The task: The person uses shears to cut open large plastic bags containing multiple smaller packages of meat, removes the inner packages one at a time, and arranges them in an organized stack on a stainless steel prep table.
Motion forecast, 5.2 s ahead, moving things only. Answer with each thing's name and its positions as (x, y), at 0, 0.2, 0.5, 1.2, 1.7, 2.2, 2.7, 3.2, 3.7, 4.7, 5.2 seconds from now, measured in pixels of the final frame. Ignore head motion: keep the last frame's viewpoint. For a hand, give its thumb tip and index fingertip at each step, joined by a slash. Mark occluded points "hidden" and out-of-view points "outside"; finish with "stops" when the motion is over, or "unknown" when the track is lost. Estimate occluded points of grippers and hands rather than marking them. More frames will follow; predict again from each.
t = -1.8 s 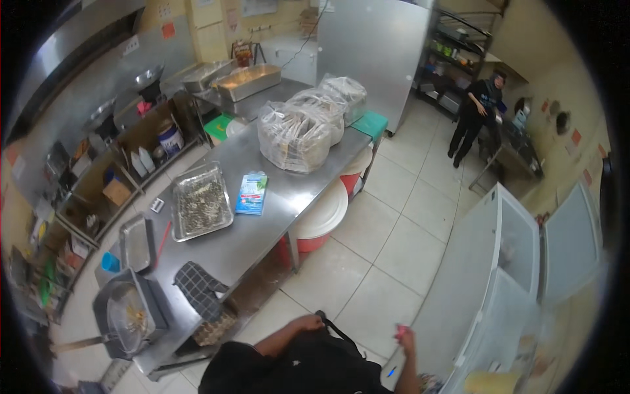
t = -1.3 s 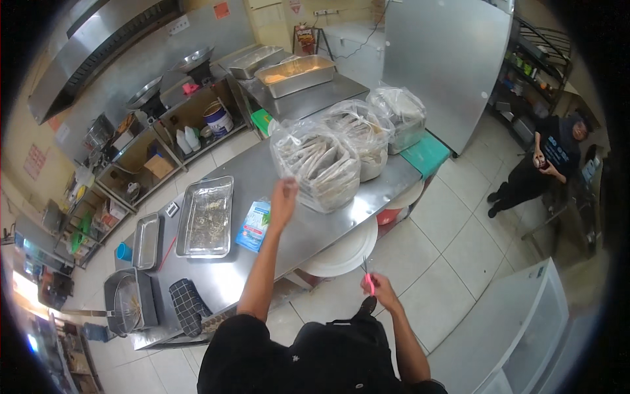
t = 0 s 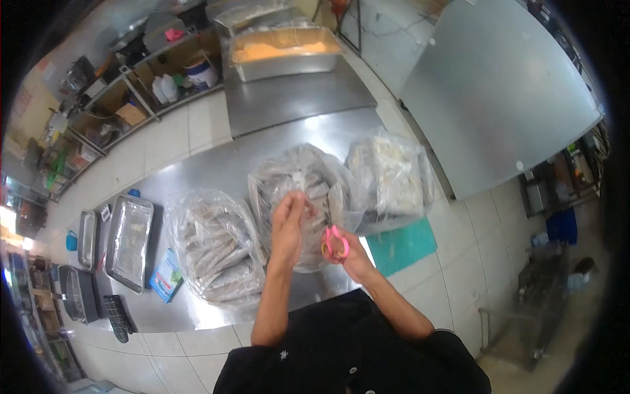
pink-handled scissors: (332, 236) (332, 225) (323, 225) (323, 225) (320, 224) (318, 221) (331, 166) (331, 259) (344, 263) (293, 153) (292, 137)
clear bag of brown meat packages: (300, 202) (328, 190) (351, 188) (310, 191) (294, 194) (291, 196) (292, 210) (297, 207) (306, 197) (297, 199) (316, 191)
left hand: (299, 193)/(308, 197) (300, 206)/(308, 209) (294, 213)/(300, 218) (289, 205)/(296, 208) (280, 201)/(291, 207) (291, 213)/(301, 225) (293, 272)/(294, 276) (299, 209)/(299, 195) (251, 176)/(259, 151) (255, 164)/(268, 131) (264, 164)/(279, 128)
right hand: (332, 233)/(322, 240) (329, 230)/(322, 233) (320, 230)/(314, 234) (337, 228)/(312, 236) (329, 223)/(312, 224) (313, 236)/(313, 231) (316, 195)/(316, 171) (323, 268)/(324, 243) (331, 275)/(335, 250) (282, 152)/(281, 162) (284, 129)/(281, 146)

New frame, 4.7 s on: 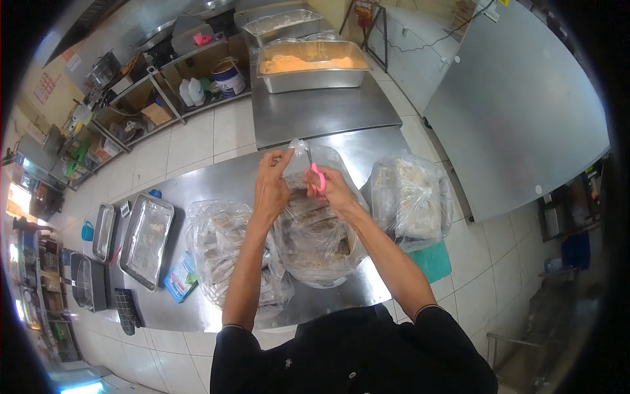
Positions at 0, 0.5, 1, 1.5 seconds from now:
pink-handled scissors: (315, 172) (315, 156) (310, 149) (331, 120)
left hand: (277, 180)/(291, 149) (286, 180)/(302, 146) (275, 183)/(295, 152) (266, 194)/(280, 172)
right hand: (305, 170)/(303, 180) (308, 148)/(304, 164) (302, 138)/(295, 155) (321, 110)/(313, 121)

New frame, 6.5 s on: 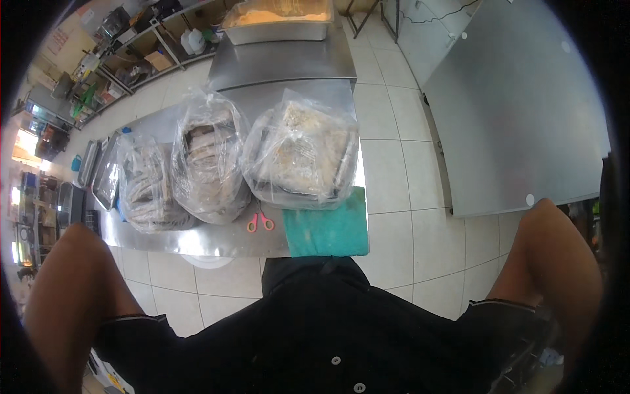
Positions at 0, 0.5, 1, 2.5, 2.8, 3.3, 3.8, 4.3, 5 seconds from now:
pink-handled scissors: (260, 221) (260, 221) (260, 221) (260, 221) (263, 225) (269, 231) (274, 236) (296, 249) (299, 172)

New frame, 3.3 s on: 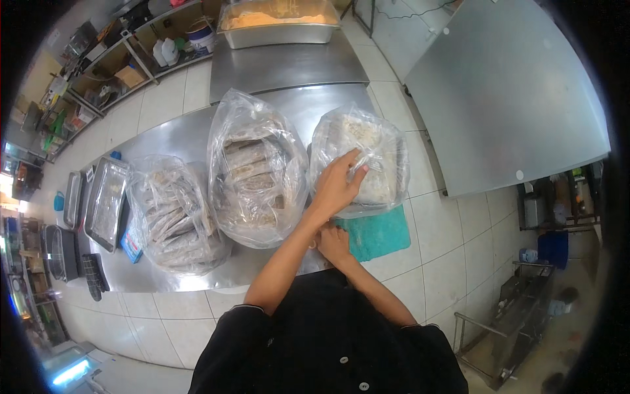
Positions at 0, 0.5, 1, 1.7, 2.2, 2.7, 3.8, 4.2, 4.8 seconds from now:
pink-handled scissors: (316, 243) (320, 247) (384, 255) (372, 183) (366, 178) (367, 182) (369, 175) (384, 163) (377, 161)
left hand: (364, 168)/(356, 153) (366, 168)/(359, 151) (362, 160)/(360, 145) (356, 167)/(353, 146) (354, 165)/(346, 144) (349, 167)/(344, 145) (349, 167)/(348, 149) (342, 178)/(335, 143) (371, 145)/(366, 139)
right hand: (315, 237)/(321, 225) (326, 254)/(323, 240) (387, 268)/(372, 244) (368, 188)/(360, 192) (356, 184)/(351, 188) (365, 184)/(355, 197) (378, 177)/(361, 182) (396, 150)/(381, 162) (367, 159)/(362, 168)

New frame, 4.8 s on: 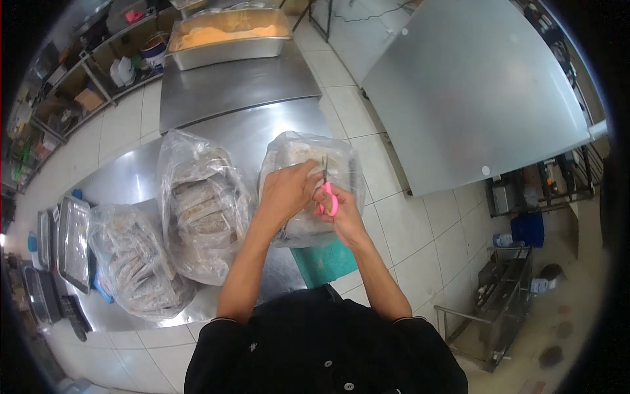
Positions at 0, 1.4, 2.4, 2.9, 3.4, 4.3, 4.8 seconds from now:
pink-handled scissors: (328, 192) (338, 170) (388, 198) (361, 208) (355, 205) (372, 229) (337, 225)
left hand: (320, 175)/(316, 168) (243, 168)/(250, 179) (334, 187)/(341, 190) (341, 207)/(346, 212) (334, 211)/(341, 216) (320, 199)/(325, 198) (313, 192)/(319, 193)
right hand: (317, 191)/(313, 199) (320, 181)/(317, 173) (370, 215)/(372, 200) (359, 229)/(361, 224) (356, 233)/(354, 222) (363, 252)/(363, 242) (320, 231)/(321, 235)

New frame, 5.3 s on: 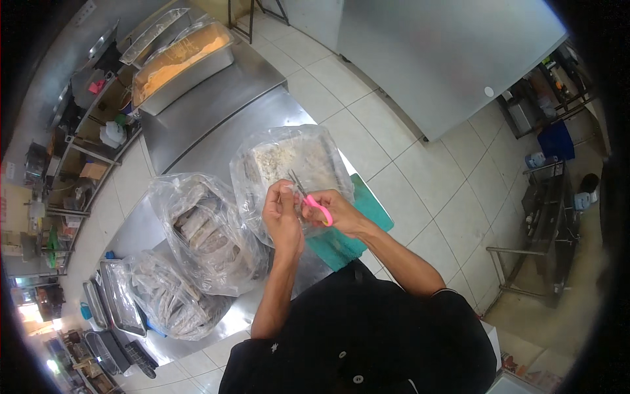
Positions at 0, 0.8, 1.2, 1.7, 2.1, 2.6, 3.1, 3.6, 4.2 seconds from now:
pink-handled scissors: (311, 202) (352, 242) (337, 244) (324, 246) stops
clear bag of pale flat packages: (292, 179) (294, 180) (299, 181) (292, 181) (289, 183) (271, 187) (290, 175) stops
left hand: (283, 185)/(291, 183) (310, 182)/(304, 180) (396, 211)/(393, 178) (267, 245)/(259, 241) (282, 256)/(277, 251) (278, 257)/(273, 246) (196, 278)/(177, 270) (204, 325)/(184, 332) (195, 326)/(188, 327)
right hand: (301, 212)/(301, 216) (350, 267)/(347, 253) (339, 246)/(339, 232) (330, 262)/(327, 258) (292, 223)/(273, 194) (297, 178)/(289, 151) (298, 209)/(282, 173) (232, 275)/(223, 271) (207, 340)/(190, 330)

